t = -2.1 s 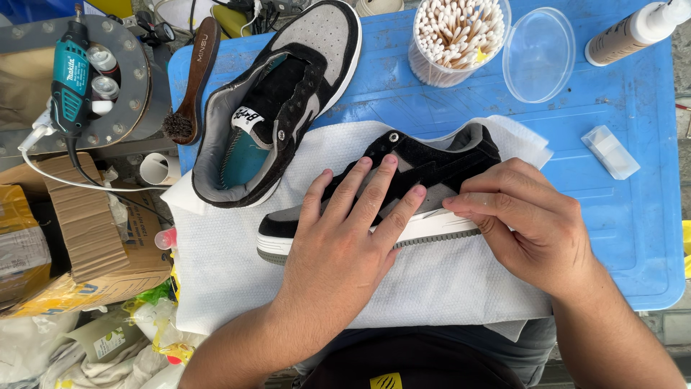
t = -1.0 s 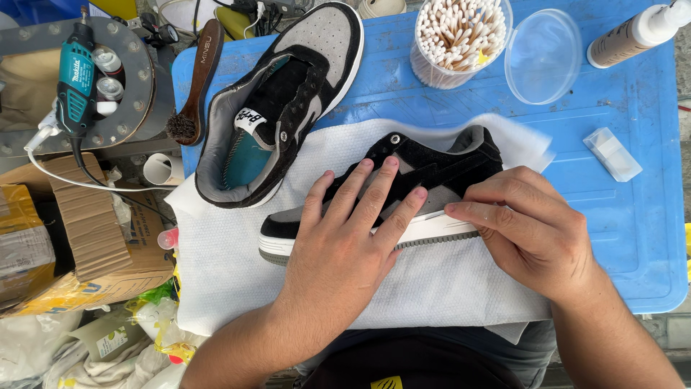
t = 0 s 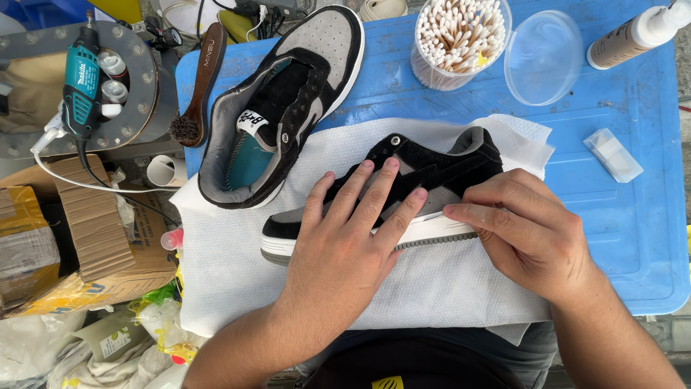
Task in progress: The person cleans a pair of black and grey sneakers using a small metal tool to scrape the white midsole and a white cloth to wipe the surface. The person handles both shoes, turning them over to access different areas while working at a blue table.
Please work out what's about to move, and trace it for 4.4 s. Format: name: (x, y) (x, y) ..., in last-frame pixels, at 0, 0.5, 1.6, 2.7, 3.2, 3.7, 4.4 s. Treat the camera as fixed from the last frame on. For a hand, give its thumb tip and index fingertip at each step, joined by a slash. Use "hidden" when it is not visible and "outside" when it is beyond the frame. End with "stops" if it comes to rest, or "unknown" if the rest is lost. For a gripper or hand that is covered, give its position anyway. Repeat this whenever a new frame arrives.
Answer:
small metal scraper blade: (434, 217) (433, 218) (429, 220) (447, 223) (491, 215) (498, 206) (472, 207)
left hand: (404, 255)/(420, 196) (404, 254)/(420, 196) (404, 255)/(421, 197) (400, 268)/(408, 195) (387, 259)/(428, 223) (403, 272)/(403, 236) (432, 254)/(436, 221)
right hand: (471, 217)/(453, 206) (463, 216)/(452, 209) (462, 221)/(445, 209) (465, 219)/(464, 214) (500, 206)/(514, 208) (507, 199)/(522, 200) (485, 211)/(491, 200)

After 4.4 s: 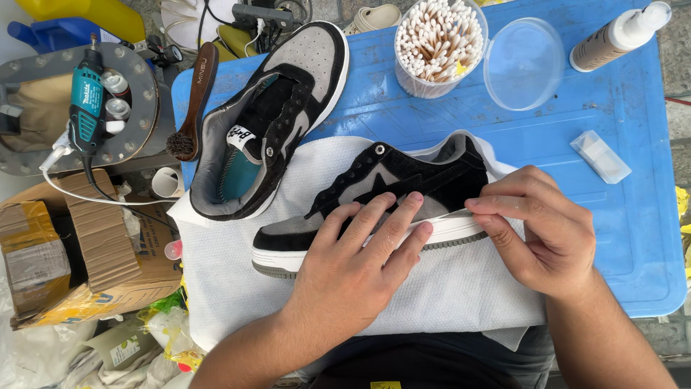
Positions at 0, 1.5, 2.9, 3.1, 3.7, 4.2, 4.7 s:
small metal scraper blade: (458, 212) (438, 223) (439, 225) (457, 218) (464, 206) (467, 207) (459, 213)
left hand: (419, 260)/(422, 227) (392, 274)/(376, 239) (392, 275)/(371, 244) (395, 272)/(379, 238) (430, 272)/(433, 231) (424, 263)/(414, 246) (416, 254)/(402, 259)
right hand: (471, 216)/(475, 204) (461, 222)/(454, 212) (472, 227)/(454, 217) (475, 213)/(475, 209) (483, 205)/(482, 196) (483, 206)/(480, 198) (476, 209)/(472, 201)

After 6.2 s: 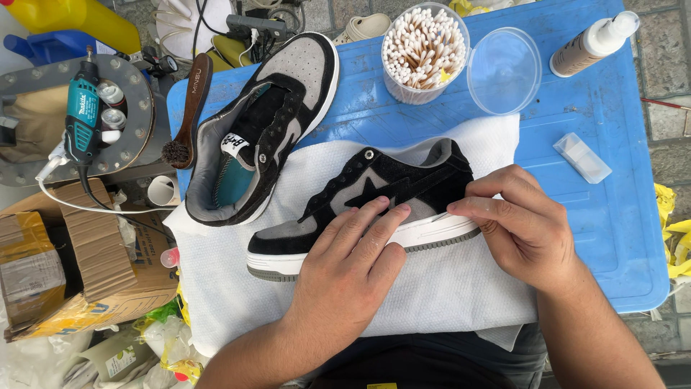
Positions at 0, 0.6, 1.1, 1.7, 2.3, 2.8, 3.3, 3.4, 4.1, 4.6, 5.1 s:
black and grey sneaker: (371, 201) (371, 200) (371, 200) (371, 200) (371, 200) (371, 200) (370, 201) (370, 202) (369, 202) (370, 203) (359, 223)
small metal scraper blade: (441, 216) (441, 216) (445, 213) (433, 217) (432, 217) (432, 217) (430, 221) (431, 220) (427, 219) (426, 222) (471, 211)
left hand: (400, 254)/(385, 260) (401, 254)/(389, 257) (420, 273)/(421, 232) (400, 257)/(386, 261) unknown
right hand: (462, 213)/(455, 204) (460, 212)/(454, 207) (461, 211)/(459, 202) (453, 217)/(448, 207) (452, 216)/(447, 206) (452, 217)/(447, 207) (455, 221)/(445, 211) (454, 218)/(445, 210) (447, 217)/(445, 209) (444, 218)/(441, 210) (484, 199)/(487, 197)

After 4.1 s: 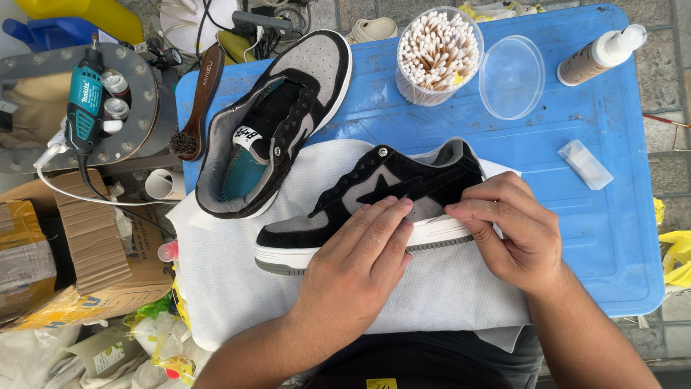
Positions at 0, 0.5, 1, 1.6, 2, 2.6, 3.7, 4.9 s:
black and grey sneaker: (379, 199) (380, 199) (372, 217) (364, 215) (390, 201) (392, 222) (453, 299) (445, 290)
small metal scraper blade: (436, 217) (435, 220) (480, 211) (563, 174) hidden hidden (425, 379) (406, 384)
left hand: (415, 260)/(409, 225) (417, 262)/(410, 225) (321, 278)/(290, 238) (304, 283)/(253, 226) (281, 259)/(266, 223) (329, 314)/(284, 267) (410, 357)/(399, 343) (404, 354)/(392, 336)
right hand: (456, 216)/(454, 207) (452, 217)/(451, 208) (492, 199)/(496, 197) (561, 174)/(549, 178) (556, 168)/(541, 181) (531, 159)/(518, 165) outside/(442, 383) outside/(422, 385)

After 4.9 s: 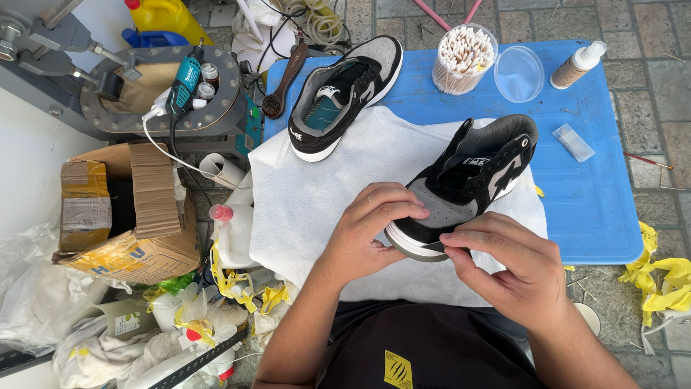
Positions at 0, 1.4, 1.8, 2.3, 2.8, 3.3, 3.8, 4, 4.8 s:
black and grey sneaker: (462, 186) (463, 188) (464, 188) (463, 188) (448, 189) (424, 188) (432, 162) (437, 149) (453, 154)
small metal scraper blade: (433, 243) (430, 252) (430, 253) (433, 255) (464, 266) (488, 198) (500, 203) (516, 209) (485, 236)
left hand: (427, 250)/(424, 216) (426, 253)/(422, 221) (426, 254)/(421, 222) (425, 255)/(420, 222) (423, 257)/(412, 235) (418, 258)/(419, 249) (427, 220)/(439, 215) (446, 214)/(449, 202) (468, 229)/(464, 217)
right hand: (447, 253)/(446, 237) (440, 258)/(442, 250) (440, 259)/(445, 250) (446, 258)/(448, 248) (480, 260)/(484, 254) (501, 202)/(506, 194) (514, 208)/(519, 199) (525, 218)/(531, 206) (496, 243)/(497, 227)

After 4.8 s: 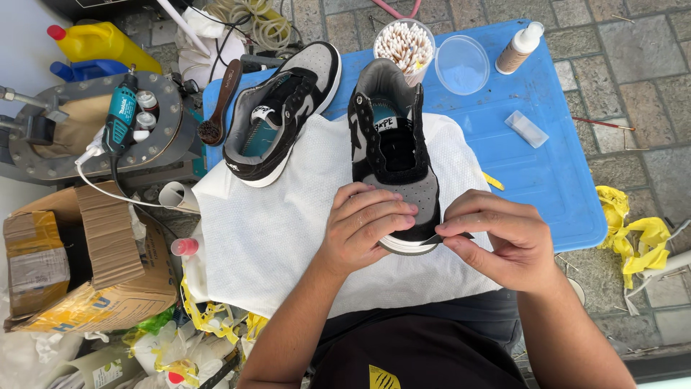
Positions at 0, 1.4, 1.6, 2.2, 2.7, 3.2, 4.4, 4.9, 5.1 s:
black and grey sneaker: (393, 158) (393, 155) (393, 155) (394, 155) (393, 154) (392, 154) (392, 155) (407, 153) (418, 150)
small metal scraper blade: (433, 240) (428, 239) (425, 241) (425, 242) (429, 238) (428, 239) (428, 241) (492, 231) (522, 232)
left hand: (421, 231)/(412, 222) (419, 230)/(410, 219) (419, 229)/(410, 218) (420, 231)/(409, 219) (420, 228)/(408, 218) (419, 230)/(408, 218) (419, 231)/(408, 218) (441, 230)/(431, 213) (462, 229)/(451, 211)
right hand: (445, 245)/(442, 230) (437, 239)/(442, 231) (434, 239)/(438, 234) (437, 243)/(438, 237) (442, 237)/(446, 232) (439, 238)/(443, 233) (435, 244)/(442, 238) (496, 228)/(507, 215) (533, 236)/(534, 230)

